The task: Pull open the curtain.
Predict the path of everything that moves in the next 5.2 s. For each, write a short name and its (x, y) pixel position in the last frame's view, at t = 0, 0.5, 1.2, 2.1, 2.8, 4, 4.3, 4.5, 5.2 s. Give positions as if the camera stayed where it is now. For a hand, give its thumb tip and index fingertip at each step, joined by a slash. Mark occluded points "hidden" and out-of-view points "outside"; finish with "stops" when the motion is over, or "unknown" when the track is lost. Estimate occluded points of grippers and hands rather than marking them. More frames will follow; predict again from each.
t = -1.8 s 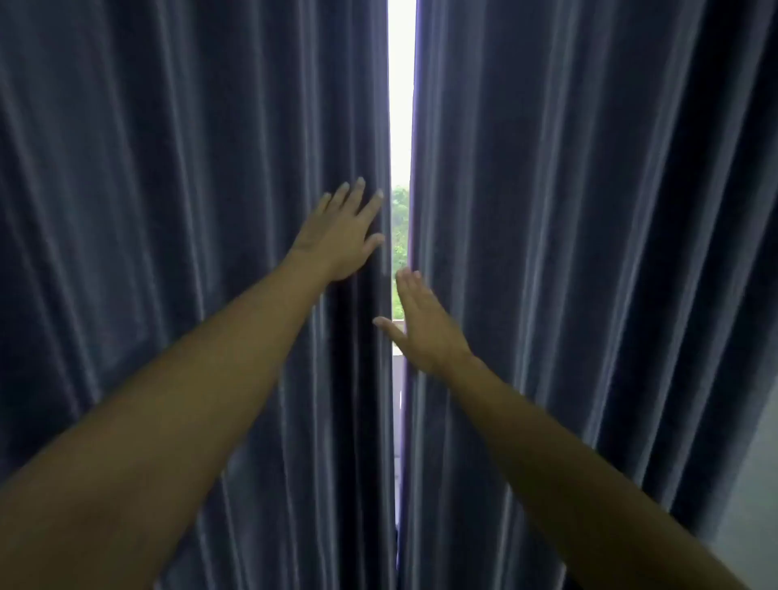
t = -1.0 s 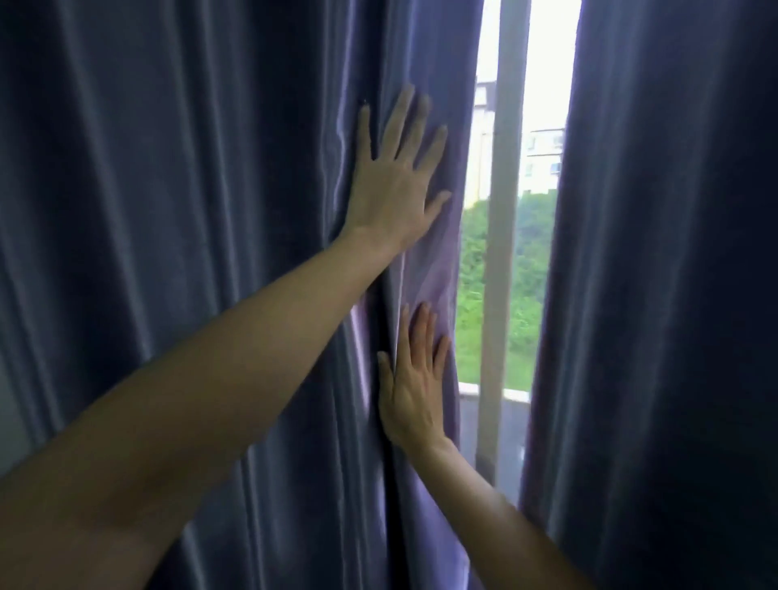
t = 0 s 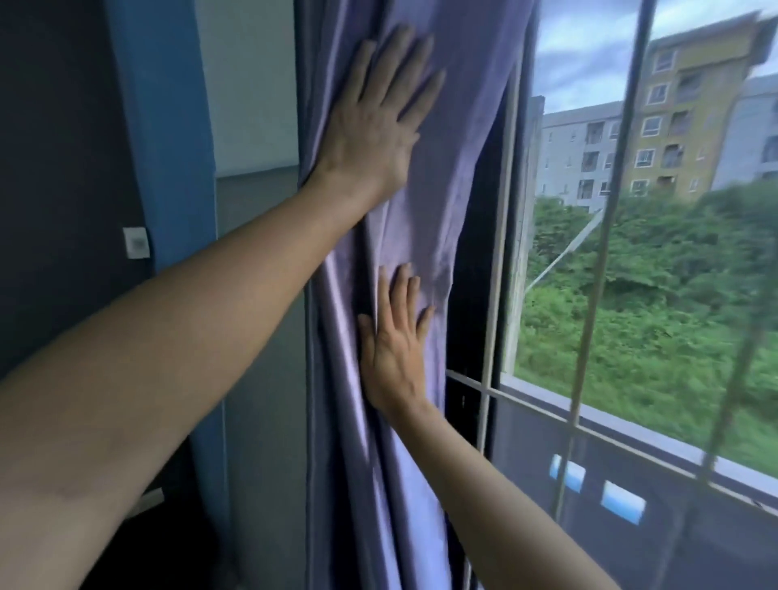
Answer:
purple-grey curtain panel: (395, 249) (338, 231) (339, 241) (403, 238) hidden hidden hidden hidden hidden
left hand: (416, 124)/(436, 59) (348, 143)/(354, 94) (353, 165)/(357, 120) (611, 122)/(588, 115) unknown
right hand: (368, 312)/(394, 269) (321, 288)/(335, 254) (332, 290)/(345, 258) (590, 397)/(583, 391) unknown

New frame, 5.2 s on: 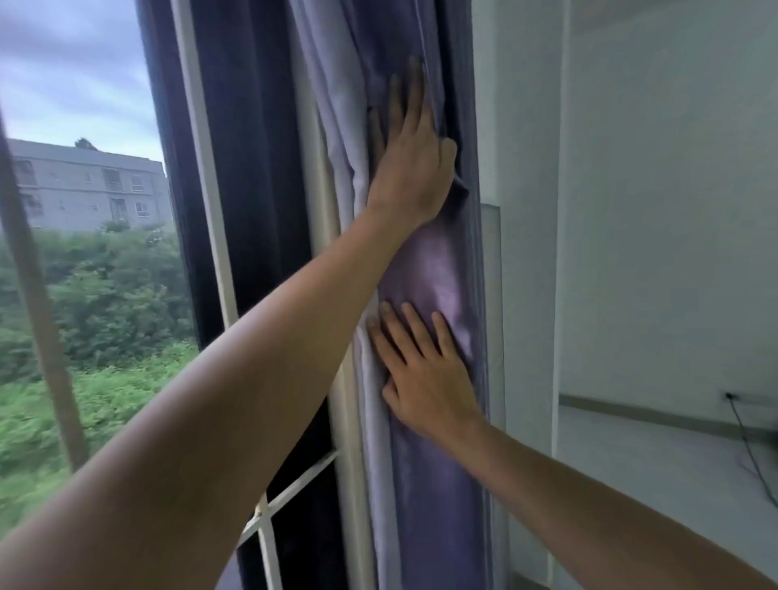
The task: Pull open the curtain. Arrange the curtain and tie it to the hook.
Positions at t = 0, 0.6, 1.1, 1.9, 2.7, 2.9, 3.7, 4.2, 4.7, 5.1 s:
purple-grey curtain panel: (428, 268) (436, 281) (435, 309) (399, 571) (444, 493) (406, 503) (399, 511) (415, 531) (412, 526) (402, 586)
left hand: (435, 140)/(418, 69) (414, 159)/(400, 101) (403, 161)/(380, 90) (197, 531)/(135, 392) (376, 452)/(274, 364) (314, 556)/(263, 483) outside outside/(292, 588) outside outside
right hand: (394, 374)/(378, 317) (408, 389)/(398, 341) (398, 450)/(389, 395) outside (481, 479)/(467, 427) (448, 482)/(435, 419) outside outside outside (402, 450)/(405, 369)

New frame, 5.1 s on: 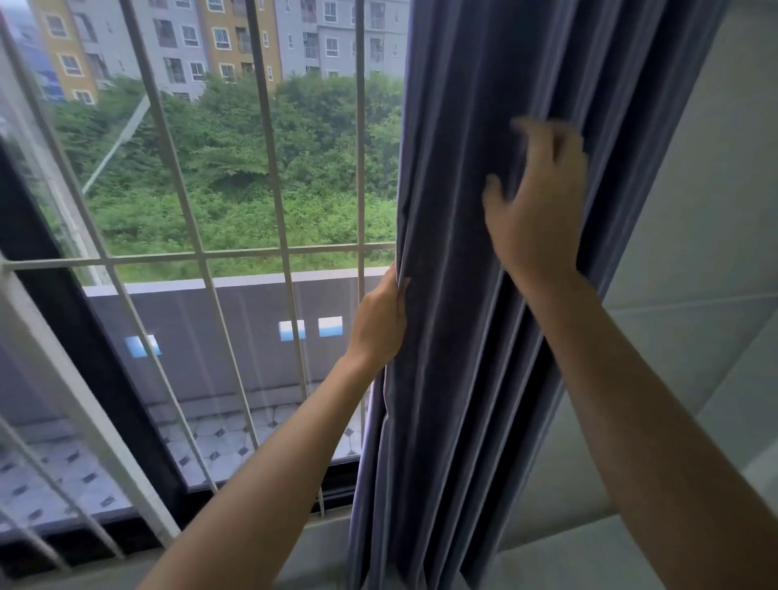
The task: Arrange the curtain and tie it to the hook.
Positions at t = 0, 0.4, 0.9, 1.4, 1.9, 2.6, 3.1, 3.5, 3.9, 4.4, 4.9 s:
purple-grey curtain panel: (480, 292) (497, 240) (507, 275) (515, 279) (510, 265) (516, 272) (525, 276) (532, 279) (519, 271) (518, 269) (524, 279)
left hand: (400, 277)/(405, 263) (402, 279)/(402, 260) (443, 293)/(419, 255) (467, 289)/(439, 252) (428, 297)/(431, 251) (462, 294)/(473, 255) (484, 287)/(473, 258) (505, 300)/(476, 265) (461, 293)/(458, 284) (469, 292)/(468, 287) (470, 296)/(463, 310)
right hand: (497, 175)/(521, 122) (462, 277)/(505, 229) (447, 381)/(452, 345) (442, 384)/(440, 354) (492, 327)/(477, 302) (491, 338)/(490, 312) (481, 386)/(481, 350) (472, 396)/(469, 358) (498, 335)/(485, 309) (531, 281)/(555, 235) (466, 404)/(463, 355)

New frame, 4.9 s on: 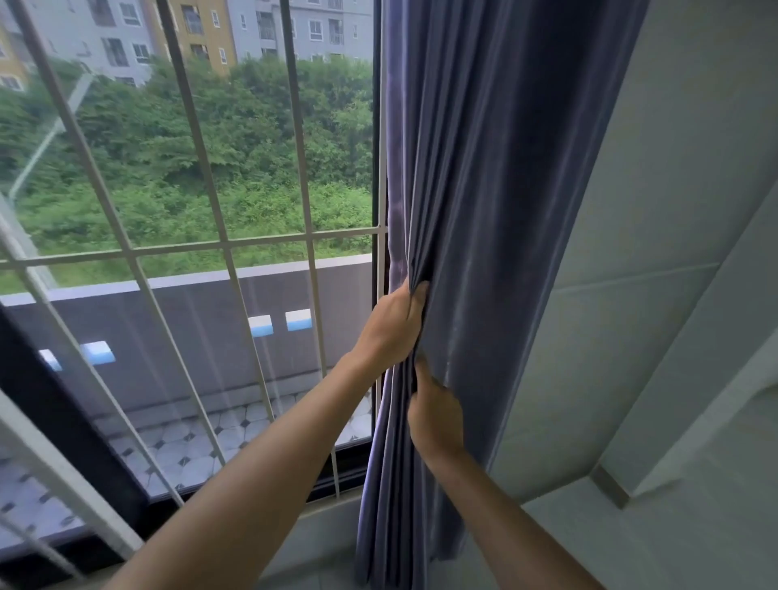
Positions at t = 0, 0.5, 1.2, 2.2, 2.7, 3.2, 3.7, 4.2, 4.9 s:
purple-grey curtain panel: (474, 262) (474, 264) (479, 239) (443, 223) (442, 246) (436, 261) (447, 265) (435, 267) (439, 267)
left hand: (420, 282)/(416, 296) (430, 287)/(423, 289) (421, 282)/(424, 278) (454, 301)/(448, 278) (442, 300)/(444, 300) (439, 301)/(434, 296) (460, 319)/(442, 306) (436, 356)/(410, 326) (451, 351)/(430, 345)
right hand: (425, 390)/(420, 341) (420, 387)/(412, 338) (514, 261)/(573, 226) (422, 392)/(427, 329) (407, 370)/(453, 329) (436, 384)/(434, 361) (440, 397)/(440, 400) (445, 397)/(437, 399) (440, 384)/(443, 376)

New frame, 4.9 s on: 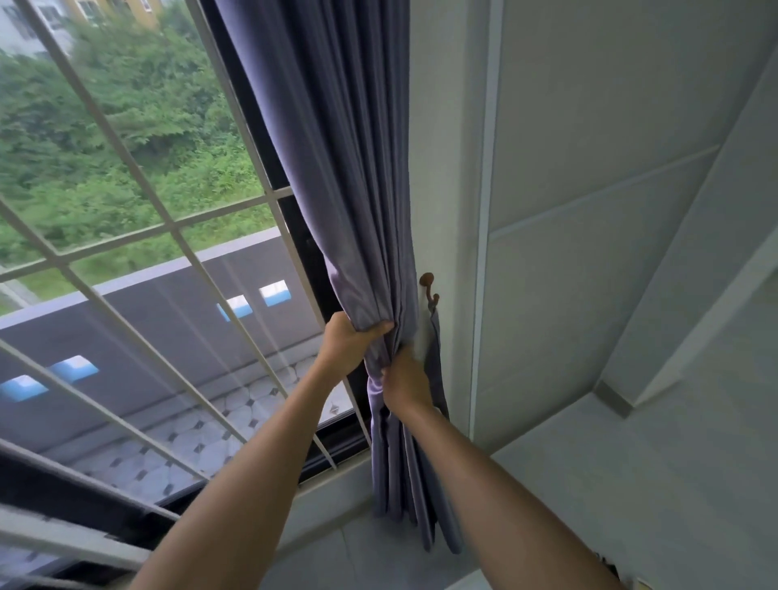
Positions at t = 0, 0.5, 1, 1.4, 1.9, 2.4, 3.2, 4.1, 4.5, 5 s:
purple-grey curtain panel: (367, 225) (361, 226) (359, 241) (361, 246) (357, 245) (364, 251) (371, 243) (373, 233) (371, 236) (379, 232)
fabric curtain tieback strap: (435, 371) (435, 371) (435, 371) (435, 371) (435, 371) (435, 371) (425, 366) (384, 392) (335, 398) (335, 400)
left hand: (394, 325)/(374, 319) (395, 328)/(377, 331) (394, 340)/(381, 342) (402, 324)/(373, 323) (382, 317)/(375, 335) (384, 315)/(372, 321) (392, 330)/(383, 334) (383, 327)/(376, 325) (373, 327)/(366, 327) (378, 327)/(369, 331)
right hand: (390, 363)/(395, 351) (378, 359)/(400, 348) (375, 375)/(396, 361) (394, 356)/(396, 353) (386, 357)/(392, 357) (434, 355)/(431, 353) (422, 329)/(446, 317) (383, 385)/(393, 380) (369, 385)/(353, 372) (358, 363)/(376, 365)

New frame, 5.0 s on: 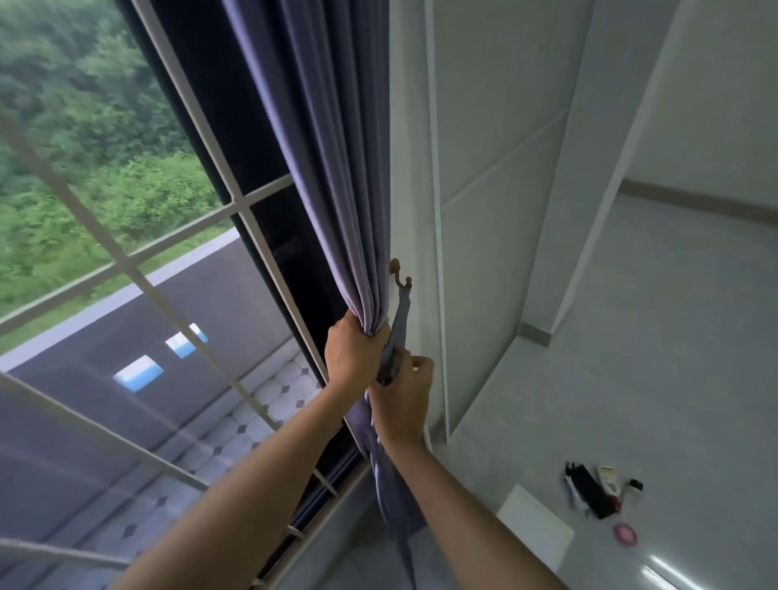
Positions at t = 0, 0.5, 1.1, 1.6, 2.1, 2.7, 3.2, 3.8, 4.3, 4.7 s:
purple-grey curtain panel: (353, 225) (341, 225) (349, 218) (355, 227) (361, 211) (364, 215) (359, 227) (315, 231) (316, 229) (327, 237)
fabric curtain tieback strap: (368, 408) (381, 350) (376, 362) (385, 358) (391, 349) (397, 349) (394, 349) (398, 326) (397, 328) (411, 330)
left hand: (382, 320)/(373, 327) (381, 315)/(368, 326) (371, 363)/(356, 344) (374, 357)/(368, 354) (366, 332)/(382, 345) (420, 345)/(405, 330) (419, 344)/(397, 331) (393, 339)/(371, 331) (389, 347)/(373, 337) (394, 349)/(379, 339)
right hand: (370, 364)/(384, 361) (367, 350)/(380, 335) (394, 343)/(390, 347) (393, 348)/(394, 344) (403, 339)/(409, 349) (410, 347)/(415, 359) (399, 360)/(400, 358) (415, 322)/(407, 314) (401, 315)/(398, 316) (430, 316)/(424, 316)

